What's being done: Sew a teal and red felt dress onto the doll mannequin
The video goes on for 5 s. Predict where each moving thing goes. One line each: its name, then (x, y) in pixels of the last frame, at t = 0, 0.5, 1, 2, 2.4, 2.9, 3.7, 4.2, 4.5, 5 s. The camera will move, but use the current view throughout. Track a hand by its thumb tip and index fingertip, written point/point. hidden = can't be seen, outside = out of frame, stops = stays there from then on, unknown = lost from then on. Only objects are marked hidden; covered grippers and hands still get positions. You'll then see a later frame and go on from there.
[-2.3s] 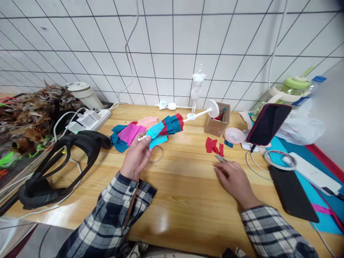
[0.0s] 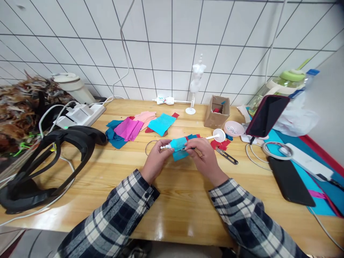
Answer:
right hand: (189, 149)/(183, 150) (178, 150)/(177, 152) (179, 147)/(178, 149) (181, 148)/(181, 149) (177, 149)/(176, 149) (177, 148)/(177, 150) (173, 162)/(172, 156) (178, 156)/(174, 156) (179, 155)/(176, 154) (178, 163)/(177, 158)

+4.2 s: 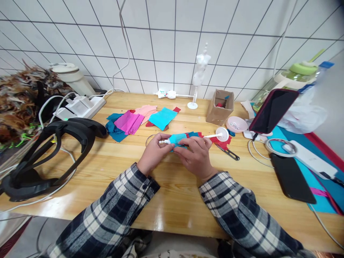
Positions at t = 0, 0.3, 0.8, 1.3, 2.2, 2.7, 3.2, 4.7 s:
doll mannequin with teal and red dress: (186, 138) (187, 139) (187, 141) (188, 145) (186, 150) (190, 130) (217, 131) (217, 129)
left hand: (177, 144)/(172, 137) (175, 146)/(173, 137) (176, 147)/(172, 140) (175, 153)/(174, 136) (170, 147)/(170, 136) (188, 123)/(192, 107) (224, 109)/(209, 105) (218, 138)/(204, 124)
right hand: (178, 150)/(174, 150) (179, 149)/(176, 149) (178, 157)/(177, 152) (192, 150)/(188, 132) (183, 144)/(181, 125) (195, 134)/(187, 99) (217, 115)/(224, 78) (217, 118)/(219, 104)

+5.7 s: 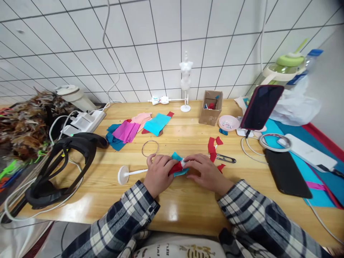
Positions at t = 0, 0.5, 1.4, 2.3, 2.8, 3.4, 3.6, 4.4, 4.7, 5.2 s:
doll mannequin with teal and red dress: (173, 168) (175, 166) (175, 167) (173, 167) (173, 167) (173, 163) (174, 162) (174, 156) (174, 153) (176, 154)
left hand: (173, 170)/(178, 163) (175, 168)/(177, 168) (187, 178)/(182, 161) (185, 170)/(182, 165) (185, 170)/(182, 165) (184, 166)/(178, 153) (184, 165)/(179, 160) (182, 153)/(177, 154) (181, 149)/(177, 149) (184, 153)/(180, 151)
right hand: (187, 174)/(183, 168) (187, 172)/(188, 164) (188, 166)/(187, 153) (187, 150)/(188, 151) (181, 153)/(180, 153) (191, 162)/(186, 162) (192, 163)/(187, 163) (190, 157)/(191, 151) (184, 152)/(187, 153) (187, 150)/(188, 150)

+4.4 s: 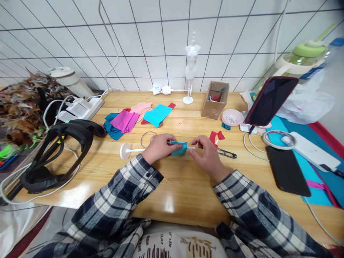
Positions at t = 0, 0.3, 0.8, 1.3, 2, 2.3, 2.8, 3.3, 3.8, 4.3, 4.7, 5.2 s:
doll mannequin with teal and red dress: (173, 148) (173, 145) (176, 147) (177, 148) (177, 149) (177, 149) (174, 147) (173, 148) (172, 148) (161, 129) (145, 131) (137, 141)
left hand: (182, 146)/(177, 147) (182, 142)/(177, 141) (184, 146)/(180, 144) (184, 147)/(181, 145) (185, 147)/(182, 146) (183, 148)/(181, 146) (177, 145)/(179, 146) (177, 150)/(175, 146) (186, 153)/(185, 142) (118, 112)/(136, 86) (29, 103)/(117, 74) (85, 106)/(121, 94)
right hand: (190, 150)/(191, 144) (185, 144)/(187, 146) (187, 143)/(188, 143) (186, 144)/(184, 143) (188, 144)/(183, 144) (193, 148)/(184, 148) (189, 149)/(185, 148) (191, 153)/(187, 140) (195, 146)/(194, 146) (174, 152)/(170, 123) (162, 156)/(159, 164) (159, 162)/(156, 172)

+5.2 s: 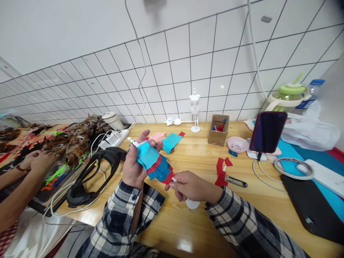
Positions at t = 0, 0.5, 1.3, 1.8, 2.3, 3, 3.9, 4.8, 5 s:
doll mannequin with teal and red dress: (155, 164) (163, 163) (182, 169) (181, 163) (178, 158) (180, 160) (186, 167) stops
large red fabric scrap: hidden hidden (217, 190) (223, 183) (243, 153) (242, 159) stops
left hand: (132, 144)/(148, 134) (116, 148)/(132, 132) (171, 182)/(171, 163) (169, 172)/(167, 172) (164, 165)/(164, 161) (179, 173)/(173, 154) (181, 180)/(180, 178) (178, 182)/(180, 182) (178, 182)/(181, 179)
right hand: (171, 184)/(167, 193) (183, 175)/(185, 181) (198, 167)/(195, 164) (227, 172)/(223, 166) (242, 161)/(239, 156) (215, 174)/(214, 176) (189, 177)/(184, 176) (186, 178)/(186, 181) (186, 178)/(185, 181)

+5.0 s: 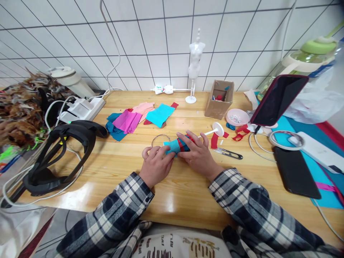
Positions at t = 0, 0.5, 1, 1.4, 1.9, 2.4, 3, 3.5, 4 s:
doll mannequin with teal and red dress: (180, 145) (180, 145) (179, 143) (179, 142) (179, 142) (179, 145) (179, 144) (180, 142) (180, 126)
left hand: (171, 159)/(175, 156) (170, 160)/(176, 157) (173, 157)/(174, 156) (174, 155)/(175, 153) (174, 156)/(177, 149) (174, 155)/(174, 142) (175, 157)/(175, 143) (172, 156)/(172, 142) unknown
right hand: (180, 155)/(179, 158) (185, 155)/(181, 157) (182, 154)/(181, 155) (181, 151)/(180, 150) (181, 155)/(179, 148) (176, 155)/(175, 144) (181, 150)/(175, 142) (184, 151)/(181, 132) (197, 143)/(190, 141)

